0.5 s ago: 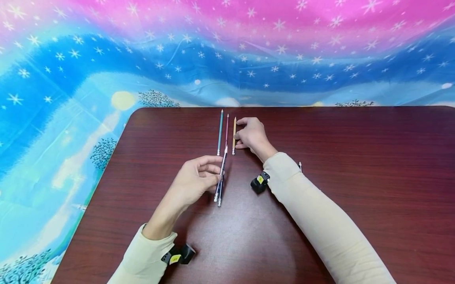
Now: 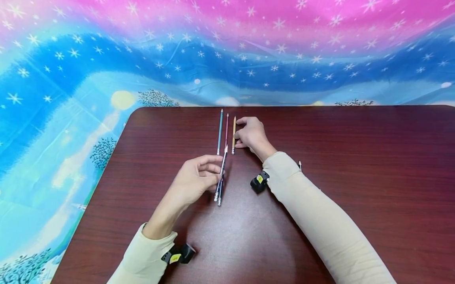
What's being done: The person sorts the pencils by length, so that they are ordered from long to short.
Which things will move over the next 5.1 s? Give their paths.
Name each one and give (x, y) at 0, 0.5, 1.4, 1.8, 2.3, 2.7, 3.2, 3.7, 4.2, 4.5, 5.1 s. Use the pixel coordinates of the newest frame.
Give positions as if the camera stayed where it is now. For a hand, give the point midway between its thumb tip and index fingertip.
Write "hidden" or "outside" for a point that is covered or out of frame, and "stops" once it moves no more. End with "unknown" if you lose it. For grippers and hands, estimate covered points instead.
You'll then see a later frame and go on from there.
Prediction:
dark blue pencil: (221, 174) (222, 174) (222, 174) (219, 171) (221, 158) (228, 146) (239, 136) stops
left hand: (223, 169) (224, 169) (224, 169) (222, 166) (223, 152) (230, 141) (241, 132) stops
right hand: (236, 128) (237, 128) (236, 128) (236, 127) (240, 128) (251, 133) (266, 142) (278, 145) (282, 147) (285, 147) (289, 147)

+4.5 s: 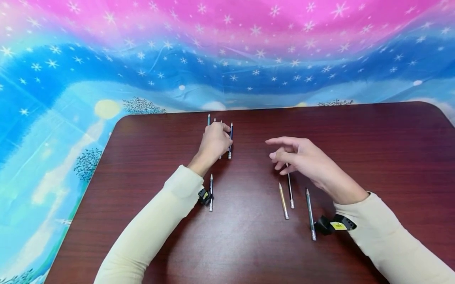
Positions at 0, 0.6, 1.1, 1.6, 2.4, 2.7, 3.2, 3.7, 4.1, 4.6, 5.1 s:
left hand: (233, 135) (230, 135) (229, 135) (229, 135) (229, 135) (230, 135) (228, 135) (226, 134) (221, 145) (220, 161) (218, 174)
right hand: (270, 149) (274, 149) (275, 149) (277, 150) (278, 151) (279, 150) (280, 150) (281, 150) (288, 151) (303, 155) (311, 164)

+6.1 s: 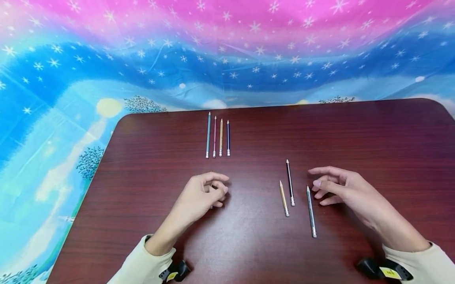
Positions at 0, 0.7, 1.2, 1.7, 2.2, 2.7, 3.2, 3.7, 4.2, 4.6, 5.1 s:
black pencil: (290, 182) (290, 182) (290, 182) (290, 182) (294, 182) (297, 183) (299, 184) (301, 184) (301, 183) (301, 180) (287, 168)
short teal pencil: (311, 211) (311, 211) (311, 211) (311, 211) (311, 211) (312, 211) (313, 211) (314, 210) (317, 209) (319, 208) (308, 197)
left hand: (227, 186) (265, 189) (289, 180) (291, 177) (295, 173) (303, 177) (306, 178) (306, 180) (308, 180) (308, 178) (292, 166)
right hand: (314, 177) (334, 174) (326, 184) (316, 195) (310, 201) (310, 203) (312, 203) (314, 202) (316, 202) (316, 199) (307, 188)

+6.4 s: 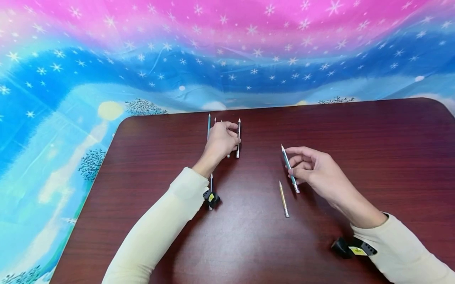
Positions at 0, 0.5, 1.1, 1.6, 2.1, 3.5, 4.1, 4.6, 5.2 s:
right hand: (291, 161) (292, 161) (287, 157) (285, 158) (287, 158) (287, 158) (288, 158) (287, 158) (282, 156)

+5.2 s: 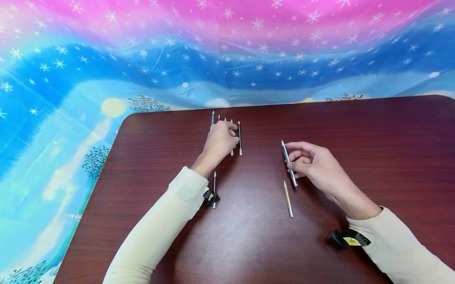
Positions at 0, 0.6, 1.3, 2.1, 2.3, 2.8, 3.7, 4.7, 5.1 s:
short teal pencil: (289, 163) (264, 145) (251, 139) (247, 138) stops
right hand: (288, 155) (265, 137) (253, 132) (248, 132) stops

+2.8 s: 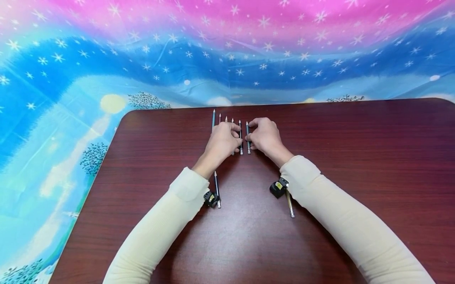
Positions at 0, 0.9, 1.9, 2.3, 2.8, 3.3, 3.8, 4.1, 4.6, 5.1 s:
left hand: (243, 135) (243, 133) (244, 133) (242, 132) (243, 134) (238, 145) (227, 161) (220, 169) (213, 175) (216, 179)
right hand: (249, 131) (250, 131) (249, 131) (249, 131) (255, 129) (265, 138) (280, 153) (288, 163) (291, 177) (290, 189)

